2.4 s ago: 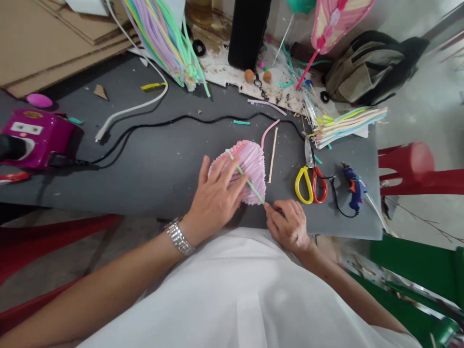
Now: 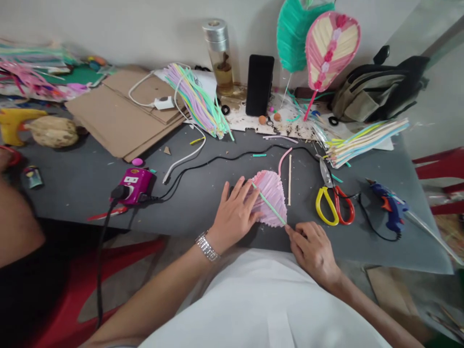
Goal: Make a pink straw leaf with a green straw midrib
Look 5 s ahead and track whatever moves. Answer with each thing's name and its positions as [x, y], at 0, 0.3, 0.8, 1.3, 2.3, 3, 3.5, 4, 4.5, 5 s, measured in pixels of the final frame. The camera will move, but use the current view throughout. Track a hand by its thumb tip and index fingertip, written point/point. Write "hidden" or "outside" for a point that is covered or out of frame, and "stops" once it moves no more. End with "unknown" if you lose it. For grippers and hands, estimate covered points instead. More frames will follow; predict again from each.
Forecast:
pink straw leaf with green midrib: [267, 198] [267, 197] [267, 197] [264, 199] [258, 176] [258, 175] [258, 178] [253, 172] [252, 174] [255, 168]
left hand: [261, 211]/[260, 191] [261, 210]/[260, 192] [260, 210]/[260, 191] [234, 187]/[234, 172] [248, 180]/[248, 171] [274, 207]/[271, 207] [273, 210]/[266, 215] [274, 207]/[263, 211] [274, 209]/[264, 213] [273, 207]/[267, 209]
right hand: [292, 234]/[286, 232] [289, 232]/[288, 238] [289, 232]/[285, 230] [305, 228]/[296, 228] [281, 220]/[280, 218] [276, 223]/[279, 224] [271, 225]/[277, 228] [267, 222]/[275, 223] stops

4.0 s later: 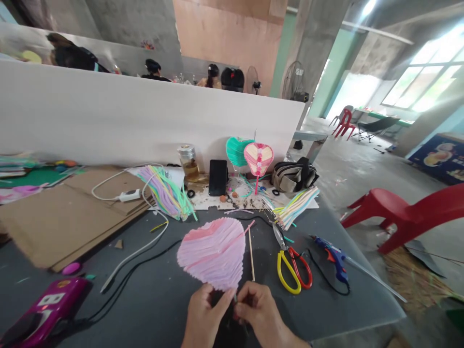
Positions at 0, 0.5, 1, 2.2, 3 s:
pink straw leaf with green midrib: [214, 252] [213, 254] [215, 248] [148, 291] [115, 254]
left hand: [235, 287]/[226, 297] [236, 290]/[227, 300] [233, 288]/[229, 293] [198, 318]/[196, 328] [176, 284]/[170, 289]
right hand: [229, 310]/[240, 310] [230, 309]/[239, 309] [230, 306]/[237, 307] [224, 323]/[222, 327] [254, 267]/[251, 273]

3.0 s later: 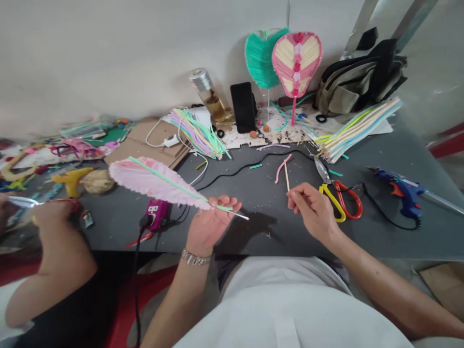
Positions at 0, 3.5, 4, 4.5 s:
pink straw leaf with green midrib: [156, 182] [226, 133] stops
left hand: [215, 206]/[213, 209] [245, 163]/[248, 164] [242, 164]/[246, 172] [239, 164]/[245, 169]

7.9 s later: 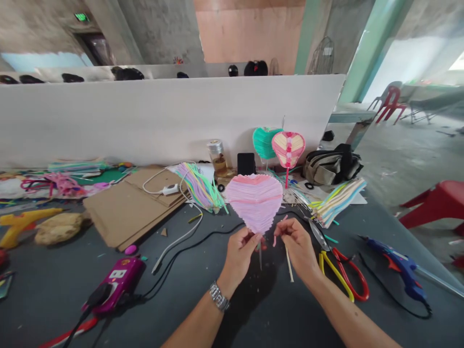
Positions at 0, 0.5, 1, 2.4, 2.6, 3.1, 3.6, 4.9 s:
pink straw leaf with green midrib: [254, 200] [255, 201] [255, 200] [251, 240] stops
left hand: [264, 233]/[260, 243] [264, 234]/[261, 245] [264, 234]/[261, 244] [250, 266]/[251, 271] [256, 259]/[261, 255] [251, 265]/[256, 272] [247, 272]/[250, 280] [250, 303]/[240, 320]
right hand: [282, 236]/[279, 229] [279, 227]/[277, 227] [283, 222]/[283, 236] [265, 248]/[269, 259] [261, 254]/[266, 265] [256, 268]/[261, 277] [256, 278]/[261, 288] [247, 298]/[242, 306]

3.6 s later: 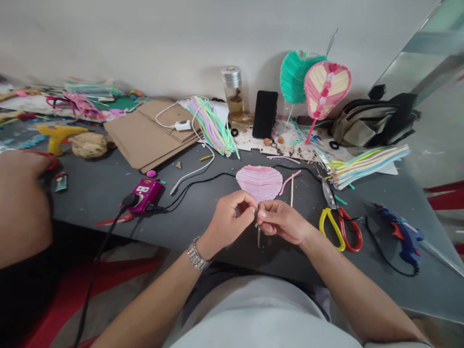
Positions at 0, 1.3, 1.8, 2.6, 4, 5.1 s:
pink straw leaf with green midrib: [260, 183] [260, 183] [260, 183] [260, 183] hidden [261, 200]
left hand: [252, 208]/[253, 214] [251, 230]/[241, 239] [237, 218]/[234, 224] [227, 205]/[222, 218] unknown
right hand: [260, 213]/[263, 222] [249, 225]/[244, 230] [306, 221]/[308, 232] [276, 225]/[275, 229] [288, 244]/[279, 242] [360, 172]/[352, 168]

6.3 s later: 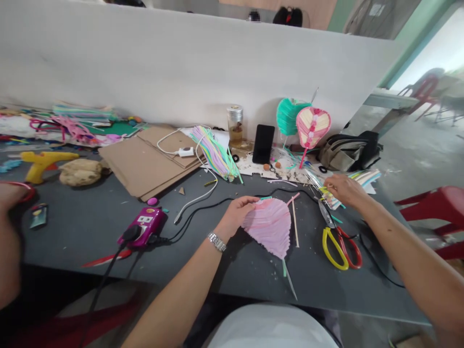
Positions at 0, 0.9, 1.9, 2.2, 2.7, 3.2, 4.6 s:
long light green straw: hidden hidden hidden [271, 180] [294, 208] [292, 218] [284, 203]
left hand: [259, 206]/[260, 203] [261, 207]/[260, 204] [256, 204]/[257, 199] [252, 202]/[255, 199] [254, 197]/[257, 200] [259, 202]/[259, 203] [259, 207]/[261, 207]
right hand: [331, 187]/[327, 190] [321, 191]/[317, 194] [230, 159]/[234, 161] [281, 180]/[284, 183] [310, 218]/[313, 223] [280, 214]/[281, 214] [286, 202]/[279, 203]

